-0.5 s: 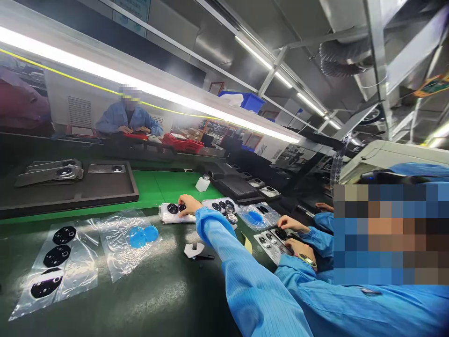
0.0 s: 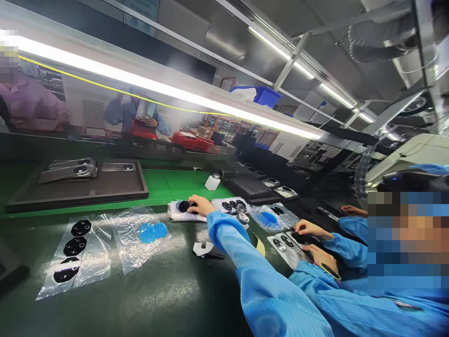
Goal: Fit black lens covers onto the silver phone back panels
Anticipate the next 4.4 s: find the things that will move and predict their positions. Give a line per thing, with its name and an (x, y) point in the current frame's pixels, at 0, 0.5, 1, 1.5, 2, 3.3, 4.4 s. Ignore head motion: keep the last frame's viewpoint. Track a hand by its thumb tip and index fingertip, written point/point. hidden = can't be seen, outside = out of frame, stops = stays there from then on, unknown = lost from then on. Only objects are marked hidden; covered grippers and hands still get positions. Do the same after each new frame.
clear sheet of six black lens covers: (189, 207) (182, 222) (135, 280) (134, 289) (134, 292) (115, 310) (123, 295)
right hand: (186, 206)/(186, 202) (178, 215)/(175, 220) (136, 271)/(126, 272) (133, 274)/(121, 274) (132, 275)/(119, 273) (130, 270)/(115, 262) (132, 264)/(134, 250)

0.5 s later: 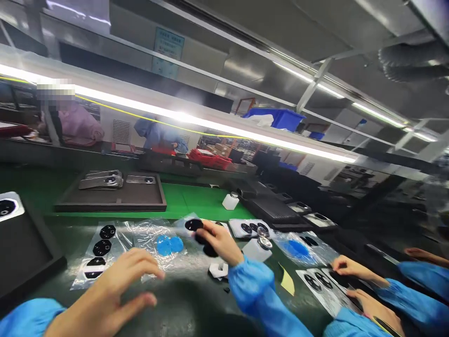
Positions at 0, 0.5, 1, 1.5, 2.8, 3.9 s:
clear sheet of six black lens covers: (201, 235) (158, 281) (156, 289) (156, 292) (142, 301) (148, 291)
right hand: (197, 227)/(193, 233) (158, 273)/(149, 273) (155, 276)/(144, 274) (154, 277)/(143, 272) (155, 269)/(144, 259) (156, 264)/(157, 253)

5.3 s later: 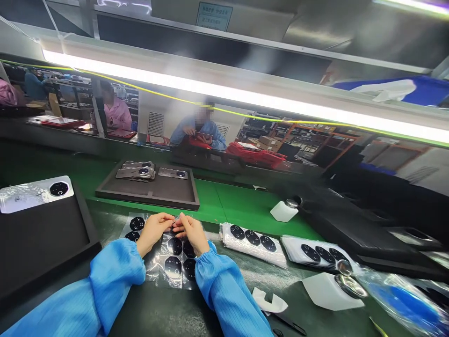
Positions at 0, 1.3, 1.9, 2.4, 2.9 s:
left hand: (176, 218)/(176, 218) (178, 224)/(176, 222) (170, 213)/(168, 206) (181, 222)/(180, 215) (182, 226)/(182, 220)
right hand: (175, 215)/(173, 219) (175, 220)/(173, 220) (175, 224)/(177, 225) (187, 239)/(185, 243) (193, 229)/(183, 219)

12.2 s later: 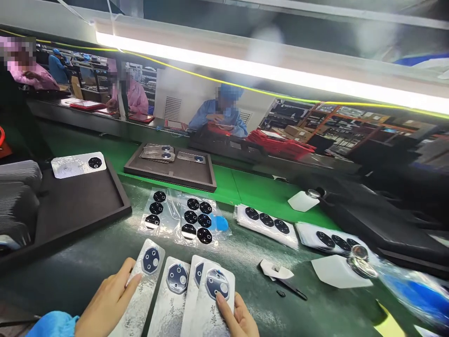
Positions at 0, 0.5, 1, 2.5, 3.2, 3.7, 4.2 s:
silver phone back panel: (139, 292) (133, 299) (138, 279) stops
silver phone back panel: (169, 301) (169, 301) (172, 304) (173, 289) stops
silver phone back panel: (192, 300) (197, 301) (203, 303) stops
silver phone back panel: (212, 310) (216, 319) (220, 328) (240, 318) stops
left hand: (142, 274)/(139, 283) (134, 286)/(135, 256) outside/(180, 316) outside unknown

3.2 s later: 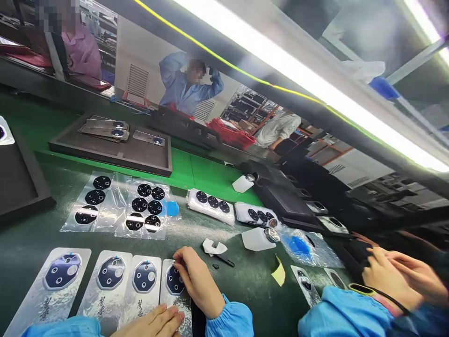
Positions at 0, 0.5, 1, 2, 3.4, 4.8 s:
right hand: (180, 263)/(174, 263) (182, 279)/(176, 289) (181, 265)/(176, 266) unknown

